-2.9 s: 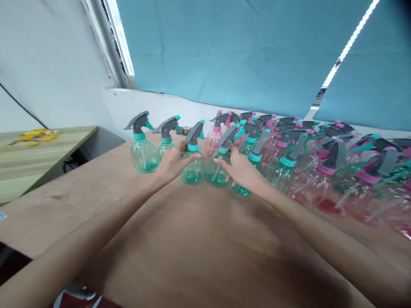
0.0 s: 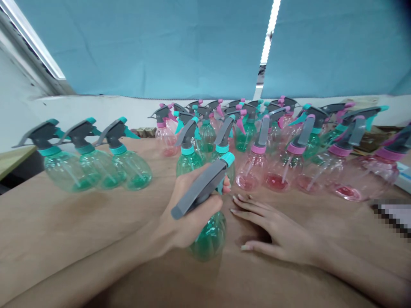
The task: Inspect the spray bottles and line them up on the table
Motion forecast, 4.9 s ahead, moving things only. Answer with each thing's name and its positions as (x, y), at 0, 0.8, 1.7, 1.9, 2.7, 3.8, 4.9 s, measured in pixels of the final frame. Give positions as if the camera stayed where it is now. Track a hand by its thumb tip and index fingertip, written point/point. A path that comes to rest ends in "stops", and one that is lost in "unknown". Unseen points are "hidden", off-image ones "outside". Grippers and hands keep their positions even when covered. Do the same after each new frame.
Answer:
green spray bottle with grey trigger head: (204, 216) (206, 208) stops
left hand: (215, 199)/(226, 191) (222, 193)/(233, 174) (223, 190)/(233, 171) (224, 189)/(232, 171) (222, 192)/(235, 177) (222, 194)/(233, 173) (224, 191)/(233, 172)
right hand: (246, 251)/(232, 210) (245, 235)/(232, 212) (245, 233)/(231, 212) (245, 234)/(231, 212) (246, 233)/(231, 211) (247, 229)/(234, 203) (247, 229)/(235, 204)

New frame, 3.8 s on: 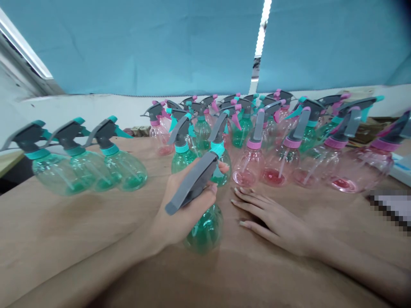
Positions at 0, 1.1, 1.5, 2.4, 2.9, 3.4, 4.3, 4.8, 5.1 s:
left hand: (216, 193)/(226, 170) (218, 189)/(227, 169) (217, 188)/(226, 169) (209, 196)/(218, 192) (216, 191)/(226, 169) (217, 191)/(226, 170) (218, 191)/(226, 170) (216, 195)/(230, 184) (215, 197)/(226, 189)

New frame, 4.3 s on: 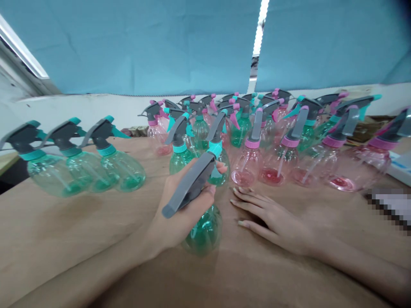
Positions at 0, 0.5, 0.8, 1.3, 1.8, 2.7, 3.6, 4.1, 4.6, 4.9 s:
left hand: (216, 192)/(224, 170) (214, 195)/(228, 184) (213, 197)/(224, 190) unknown
right hand: (242, 225)/(230, 201) (242, 225)/(230, 202) (242, 225)/(230, 201) (242, 226)/(230, 201) (242, 225)/(230, 199) (242, 226)/(230, 200) (242, 225)/(230, 201) (242, 225)/(231, 202) (238, 232)/(229, 205) (221, 247)/(218, 205)

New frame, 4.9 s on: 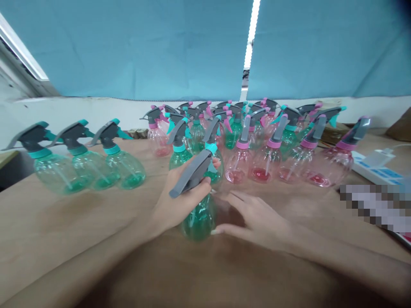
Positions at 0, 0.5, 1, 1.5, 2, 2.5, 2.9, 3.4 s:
green spray bottle with grey trigger head: (196, 201) (166, 208) (141, 193) (148, 177) (152, 167) (154, 164) stops
green spray bottle with grey trigger head: (180, 160) (180, 160) (180, 160) (180, 160) (180, 160) (180, 160) (181, 166) (183, 170)
left hand: (209, 178)/(217, 163) (178, 185)/(180, 168) (124, 211)/(119, 183) (112, 218)/(114, 201) (116, 214)/(121, 199) (127, 215)/(134, 202) (139, 215)/(146, 203) (149, 204)/(153, 193)
right hand: (215, 232)/(213, 198) (144, 240)/(163, 195) (126, 206)/(144, 175) (135, 183)/(152, 162) (142, 171)/(159, 151) (159, 180)/(166, 173) (176, 168)/(192, 148) (173, 171)/(189, 161)

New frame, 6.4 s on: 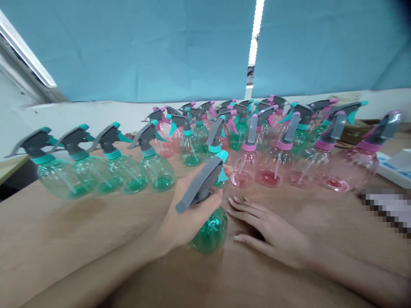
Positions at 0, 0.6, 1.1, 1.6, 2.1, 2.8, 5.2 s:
left hand: (221, 191)/(221, 186) (221, 189)/(225, 180) (224, 188)/(227, 174) (220, 192)/(226, 187) (220, 190)/(228, 171) (219, 190)/(223, 177) (217, 191)/(222, 184)

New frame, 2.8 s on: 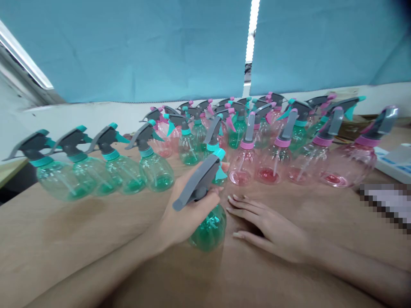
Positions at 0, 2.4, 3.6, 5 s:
left hand: (217, 189)/(221, 176) (215, 189)/(220, 182) (217, 190)/(222, 178) (213, 192)/(218, 188)

